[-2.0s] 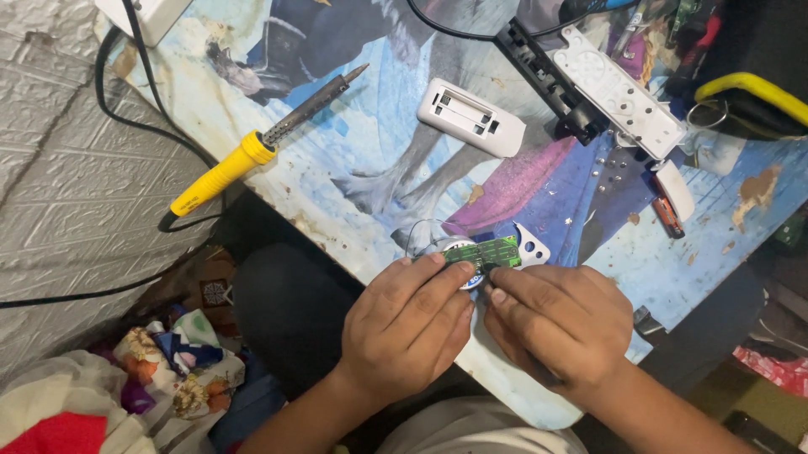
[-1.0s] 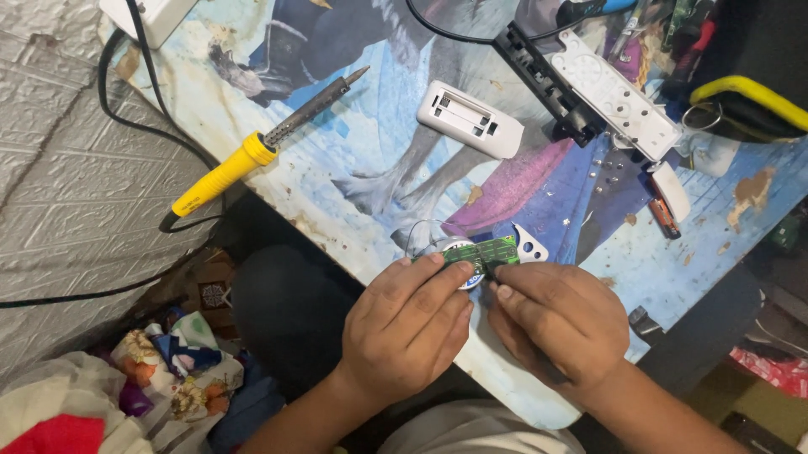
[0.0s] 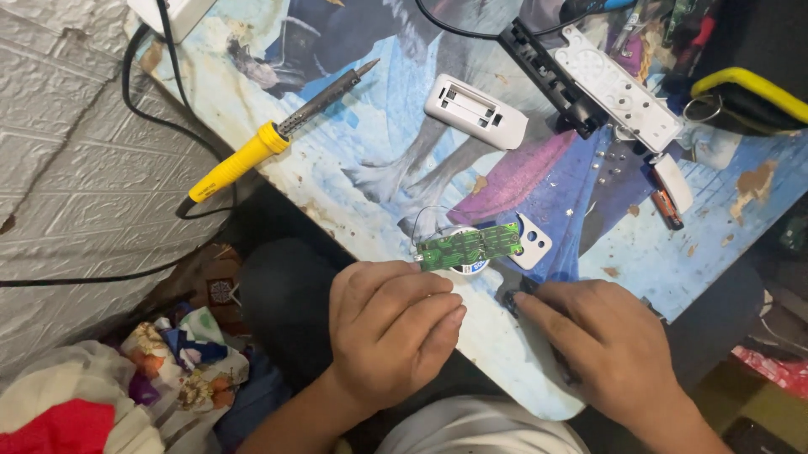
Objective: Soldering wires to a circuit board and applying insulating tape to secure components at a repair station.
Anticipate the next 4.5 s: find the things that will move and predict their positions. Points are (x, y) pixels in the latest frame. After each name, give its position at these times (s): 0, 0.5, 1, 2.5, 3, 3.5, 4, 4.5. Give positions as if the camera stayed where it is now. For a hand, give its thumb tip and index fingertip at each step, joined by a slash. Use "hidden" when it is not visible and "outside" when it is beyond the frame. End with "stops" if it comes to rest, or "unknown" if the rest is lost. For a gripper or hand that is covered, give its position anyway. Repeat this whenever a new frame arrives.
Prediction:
yellow-handled soldering iron: (276, 135) (276, 135) (276, 135) (647, 318) (606, 309) (670, 331) (651, 270) (641, 254)
short thin wire: hidden hidden hidden hidden (510, 354) (491, 295) (475, 244) (460, 201)
left hand: (460, 309)/(456, 304) (470, 333)/(466, 326) (398, 302)/(394, 295) (474, 352)/(482, 351) (496, 369)/(500, 358) (443, 317)/(443, 313) (427, 205)/(430, 199) (457, 185)/(453, 186)
right hand: (546, 325)/(522, 294) (514, 349)/(514, 313) (508, 321)/(506, 320) (589, 361)/(596, 351) (530, 368)/(570, 373) (722, 385)/(665, 325) (686, 304)/(669, 264) (684, 268)/(653, 238)

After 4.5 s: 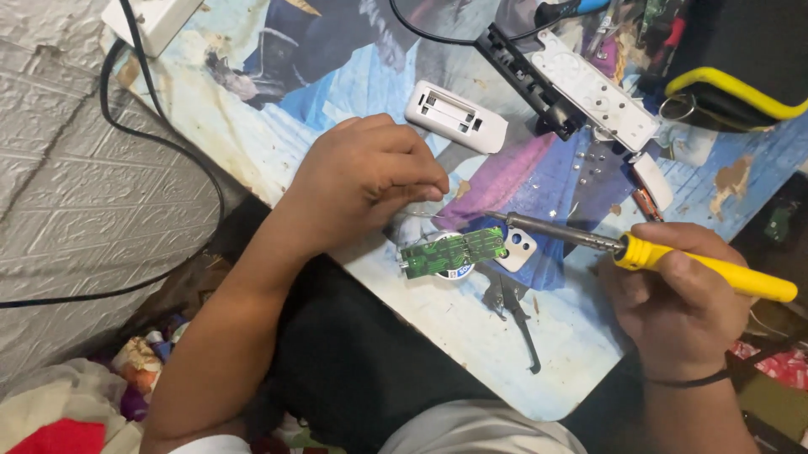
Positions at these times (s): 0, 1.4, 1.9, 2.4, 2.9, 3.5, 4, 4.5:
yellow-handled soldering iron: (627, 251) (607, 244) (606, 243) (604, 245) (603, 245) (605, 246) (618, 257) (610, 241)
short thin wire: (447, 204) (452, 205) (450, 207) (450, 208) (448, 206) (446, 204) (447, 196) (448, 185)
right hand: (669, 265)/(638, 236) (647, 254)/(618, 224) (649, 254)/(619, 225) (647, 255)/(616, 227) (646, 256)/(614, 228) (647, 256)/(616, 228) (668, 267)/(629, 241) (669, 251)/(621, 220)

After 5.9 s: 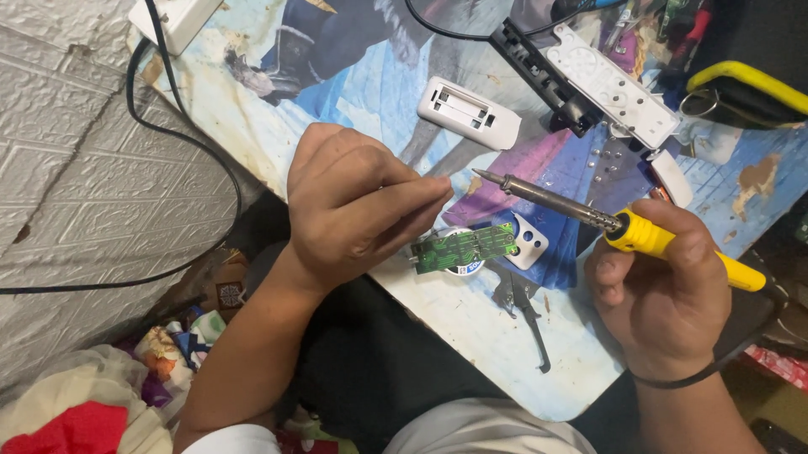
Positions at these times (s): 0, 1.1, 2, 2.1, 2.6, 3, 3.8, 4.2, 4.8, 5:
yellow-handled soldering iron: (622, 228) (612, 237) (636, 251) (635, 274) (563, 293) (568, 300) (629, 365) (608, 362) stops
short thin wire: (457, 183) (454, 175) (486, 283) (489, 295) (504, 344) (503, 347) hidden hidden hidden hidden
left hand: (449, 189)/(444, 184) (445, 183)/(436, 182) (431, 212)/(427, 208) (440, 255)/(431, 250) (494, 351)/(490, 349) (491, 346)/(486, 343) (455, 266)/(450, 270) (458, 260)/(453, 270) (456, 252)/(452, 263) (458, 255)/(455, 260)
right hand: (688, 240)/(642, 210) (676, 256)/(636, 221) (669, 296)/(661, 251) (649, 323)/(657, 279) (518, 352)/(562, 327) (526, 360)/(570, 337) (653, 401)/(668, 361) (635, 384)/(631, 356) stops

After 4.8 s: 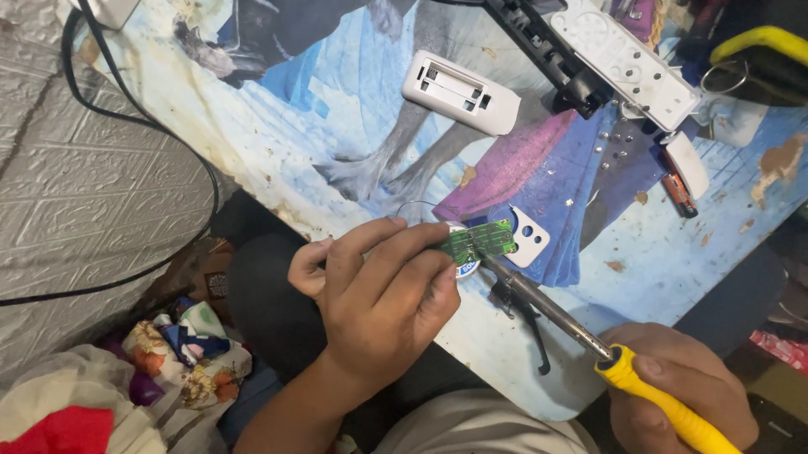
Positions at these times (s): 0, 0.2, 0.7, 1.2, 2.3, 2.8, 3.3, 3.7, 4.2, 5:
right hand: (646, 388)/(639, 353) (647, 387)/(638, 354) (636, 380)/(633, 350) (626, 383)/(623, 349) stops

